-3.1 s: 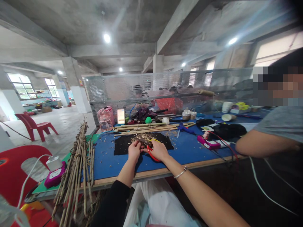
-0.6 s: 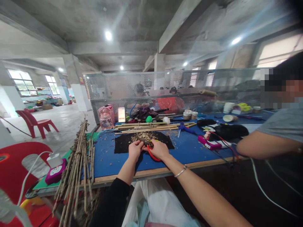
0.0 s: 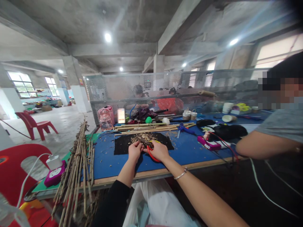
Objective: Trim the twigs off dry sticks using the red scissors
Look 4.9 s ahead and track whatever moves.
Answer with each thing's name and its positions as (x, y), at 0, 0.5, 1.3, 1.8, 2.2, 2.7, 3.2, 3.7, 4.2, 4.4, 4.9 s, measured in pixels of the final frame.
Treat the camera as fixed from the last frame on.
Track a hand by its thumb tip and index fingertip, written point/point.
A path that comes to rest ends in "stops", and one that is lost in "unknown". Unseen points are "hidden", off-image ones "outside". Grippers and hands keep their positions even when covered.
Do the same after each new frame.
red scissors: (148, 148) (148, 149) (148, 149) (148, 148) (148, 148) (148, 148) (148, 149) (149, 148) (155, 143) stops
pile of twig clippings: (143, 137) (143, 137) (143, 137) (143, 137) (143, 137) (143, 137) (143, 137) (143, 137) (143, 142) (148, 142) (150, 141)
left hand: (144, 143)/(143, 142) (145, 144)/(145, 145) (144, 143)/(144, 146) (144, 143)/(142, 142) (144, 144)/(144, 143) (144, 145)/(145, 145) (143, 144)/(144, 144) (126, 140)/(129, 140) (130, 142)/(131, 144) (142, 143)/(141, 144) (145, 145)/(143, 144)
right hand: (145, 149)/(151, 146) (144, 149)/(150, 145) (144, 149)/(151, 148) (144, 151)/(151, 146) (144, 151)/(151, 145) (144, 150)/(150, 145) (144, 150)/(151, 147) (145, 150)/(152, 149) (150, 142)/(153, 145) (151, 141)/(154, 144) (151, 140)/(154, 144)

